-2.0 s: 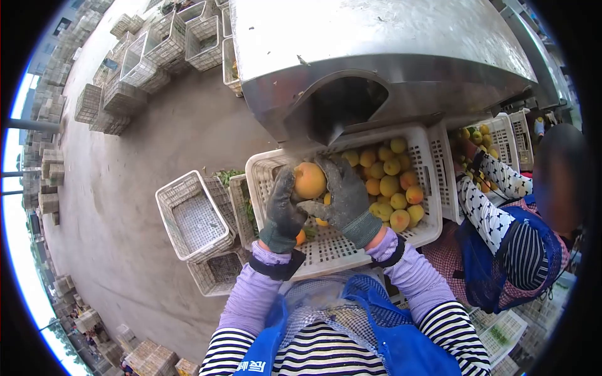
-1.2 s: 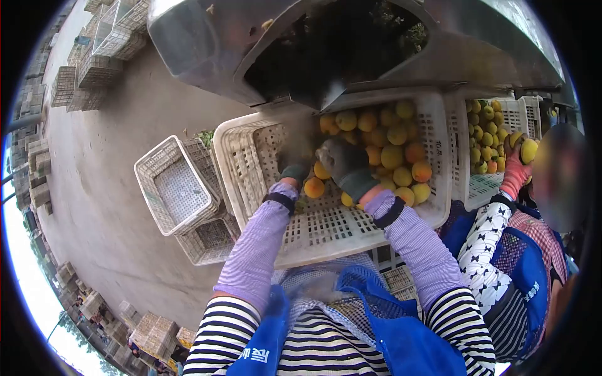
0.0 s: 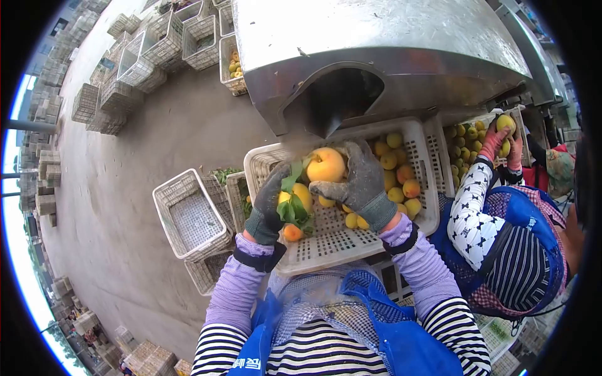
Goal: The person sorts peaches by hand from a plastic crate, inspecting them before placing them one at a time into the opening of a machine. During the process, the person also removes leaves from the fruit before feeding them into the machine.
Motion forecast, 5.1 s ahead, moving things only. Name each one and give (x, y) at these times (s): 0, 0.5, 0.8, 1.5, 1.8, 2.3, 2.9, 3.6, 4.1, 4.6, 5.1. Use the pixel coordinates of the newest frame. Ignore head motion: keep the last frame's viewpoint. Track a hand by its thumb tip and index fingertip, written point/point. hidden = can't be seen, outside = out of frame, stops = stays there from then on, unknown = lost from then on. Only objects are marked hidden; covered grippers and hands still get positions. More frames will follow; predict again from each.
yellow-orange peach: (325, 166) (313, 111) hidden hidden hidden hidden hidden hidden hidden hidden hidden
yellow peach with leaves: (295, 200) (293, 212) (288, 184) (313, 173) (314, 129) hidden hidden hidden hidden hidden hidden
deep orange peach: (293, 231) (293, 231) (293, 231) (293, 231) (293, 231) (302, 225) (312, 218) (297, 194) (300, 188) (320, 119) hidden
yellow-orange peach: hidden hidden hidden hidden hidden hidden (332, 195) (318, 116) hidden hidden hidden
left hand: (297, 194)/(296, 168) (283, 196)/(291, 185) (266, 171)/(289, 162) (305, 175)/(300, 157) (277, 166)/(286, 158) (310, 225)/(305, 225) (312, 203)/(322, 199) (291, 181)/(287, 162) (283, 179)/(284, 151) (285, 168)/(276, 142) (264, 212)/(252, 204)
right hand: (314, 181)/(336, 142) (305, 114)/(329, 92) (299, 138)/(322, 106) (303, 191)/(325, 153) (309, 140)/(327, 113) (320, 168)/(322, 161) (335, 211)/(326, 175) (311, 130)/(330, 109) (302, 196)/(323, 144) (313, 136)/(331, 108) (384, 155)/(412, 137)

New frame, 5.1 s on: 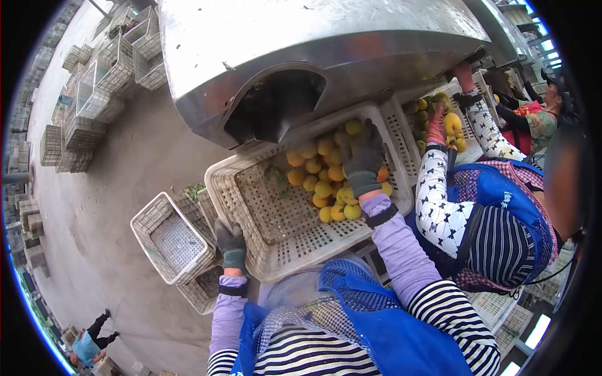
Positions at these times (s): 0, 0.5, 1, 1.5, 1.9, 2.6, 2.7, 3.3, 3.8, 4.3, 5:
white plastic crate of peaches: (309, 193) (285, 208) (289, 210) (288, 203) stops
orange blushed peach: hidden hidden hidden hidden (289, 226) (281, 227) (265, 192) hidden hidden hidden hidden
yellow-green peach: hidden hidden hidden hidden (278, 258) (269, 265) (259, 245) (243, 231) (259, 189) (255, 137) hidden
left hand: (237, 222)/(223, 217) (212, 242)/(207, 240) (222, 236)/(204, 225) (291, 215)/(274, 205) (271, 231)/(279, 211) (260, 235)/(270, 205) (242, 213)/(254, 186) (237, 225)/(231, 199) (228, 186)/(259, 172) (230, 216)/(239, 195) (271, 188)/(257, 184)
right hand: (345, 142)/(370, 118) (371, 167)/(383, 162) (376, 165)/(388, 157) (311, 176)/(317, 159) (289, 216)/(285, 198) (275, 250)/(290, 195) (259, 217)/(276, 164) (238, 135)/(254, 104) (256, 216)/(275, 164) (257, 145)/(269, 119) (285, 180)/(292, 166)

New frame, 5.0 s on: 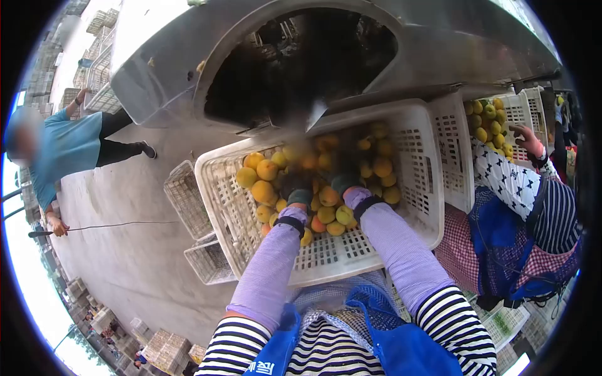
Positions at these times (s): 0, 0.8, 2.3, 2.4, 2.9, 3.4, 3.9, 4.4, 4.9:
yellow peach with leaves: hidden (326, 184) (270, 49) hidden hidden hidden hidden hidden hidden
pale yellow peach: hidden hidden (266, 225) (261, 228) (286, 195) hidden hidden hidden hidden
red-blushed peach: hidden hidden hidden hidden hidden hidden (330, 217) (293, 107) (300, 127)
left hand: (306, 172)/(291, 163) (303, 186)/(299, 167) (257, 231)/(259, 212) (252, 228)/(259, 217) (240, 207)/(263, 174) (313, 191)/(298, 174) (320, 206)/(322, 192) (268, 208)/(281, 202) (313, 191)/(309, 186)
right hand: (325, 165)/(335, 148) (314, 205)/(345, 167) (249, 129)/(300, 52) (256, 226)/(285, 152) (275, 217)/(303, 165) (301, 141)/(326, 84) (324, 236)/(341, 187) (280, 120)/(311, 67) (322, 197)/(352, 147)

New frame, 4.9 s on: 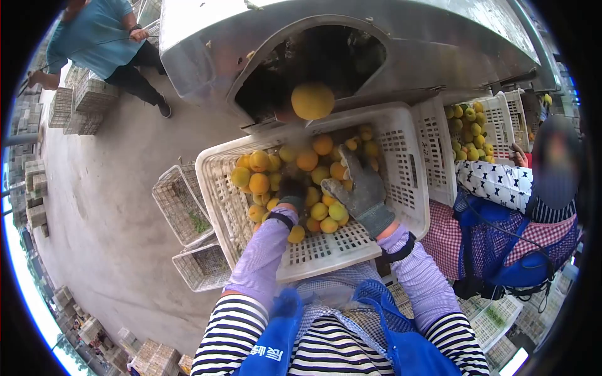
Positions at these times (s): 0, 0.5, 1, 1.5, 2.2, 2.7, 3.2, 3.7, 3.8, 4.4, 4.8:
red-blushed peach: (304, 120) (308, 137) (312, 216) (307, 206) hidden hidden hidden hidden hidden hidden hidden
yellow peach: hidden (288, 174) (292, 256) (293, 254) (267, 194) (299, 187) (296, 113) hidden hidden hidden hidden
yellow-orange peach: hidden hidden hidden hidden hidden hidden hidden hidden hidden (292, 226) (296, 156)
left hand: (304, 189)/(300, 185) (276, 150)/(290, 140) (301, 241)/(299, 192) (283, 214)/(298, 188) (286, 201)/(257, 161) (267, 194)/(290, 163) (251, 183)/(269, 164) (250, 189)/(261, 169) (255, 183)/(272, 161) (277, 223)/(284, 211) (251, 191)/(273, 152)
right hand: (319, 185)/(345, 141) (295, 151)/(313, 119) (332, 240)/(336, 182) (317, 247)/(342, 188) (275, 82)/(304, 51) (292, 214)/(314, 152) (289, 135)/(317, 94) (287, 134)/(302, 100) (270, 189)/(272, 165) (296, 241)/(289, 204) (285, 181)/(314, 131)

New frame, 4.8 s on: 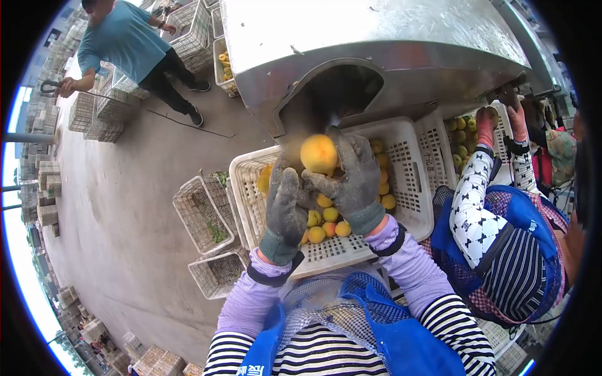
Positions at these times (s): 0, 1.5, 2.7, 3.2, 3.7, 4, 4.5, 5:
yellow peach: hidden hidden (287, 191) (324, 170) (316, 106) hidden hidden hidden
yellow-orange peach: hidden hidden (295, 227) (293, 217) (291, 206) (288, 197) (314, 183) (308, 102)
left hand: (289, 174)/(303, 150) (346, 181)/(342, 179) (297, 208)/(280, 179) (325, 190)/(306, 161) (312, 197)/(281, 168) (282, 178)/(271, 155) (316, 196)/(302, 165) (272, 189)/(262, 180)
right hand: (310, 173)/(332, 136) (347, 196)/(351, 181) (302, 96)/(326, 75) (307, 191)/(335, 143) (306, 114)/(327, 96) (300, 119)/(321, 87) (312, 204)/(335, 158) (306, 109)/(323, 88)

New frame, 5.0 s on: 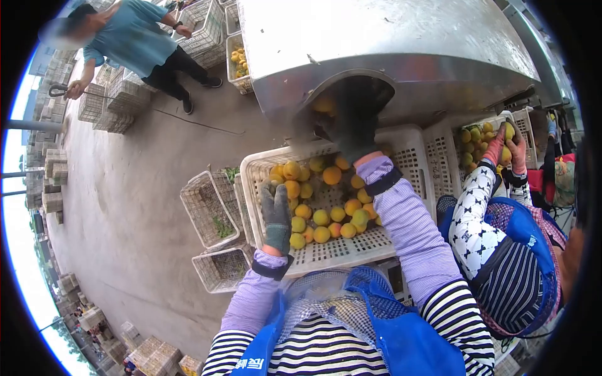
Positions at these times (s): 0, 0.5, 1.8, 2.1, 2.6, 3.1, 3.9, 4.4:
red-blushed peach: hidden hidden (346, 205) (346, 223) (330, 125) hidden hidden hidden
golden yellow peach: hidden hidden (312, 206) (316, 207) (302, 199) (306, 191) (335, 140) hidden
yellow-green peach: hidden hidden (323, 245) (314, 249) (313, 231) (306, 229) (320, 198) (307, 186)
left hand: (285, 186)/(275, 177) (309, 174)/(286, 168) (309, 220)/(331, 198) (302, 205)/(339, 199) (315, 211)/(307, 184) (292, 196)/(310, 182) (310, 166)/(321, 154) (295, 166)/(303, 152)
right hand: (321, 112)/(338, 92) (336, 180)/(338, 168) (342, 237)/(355, 177) (344, 251)/(355, 193) (321, 135)/(347, 114) (317, 168)/(333, 123) (328, 156)/(346, 128) (314, 154)/(332, 116)

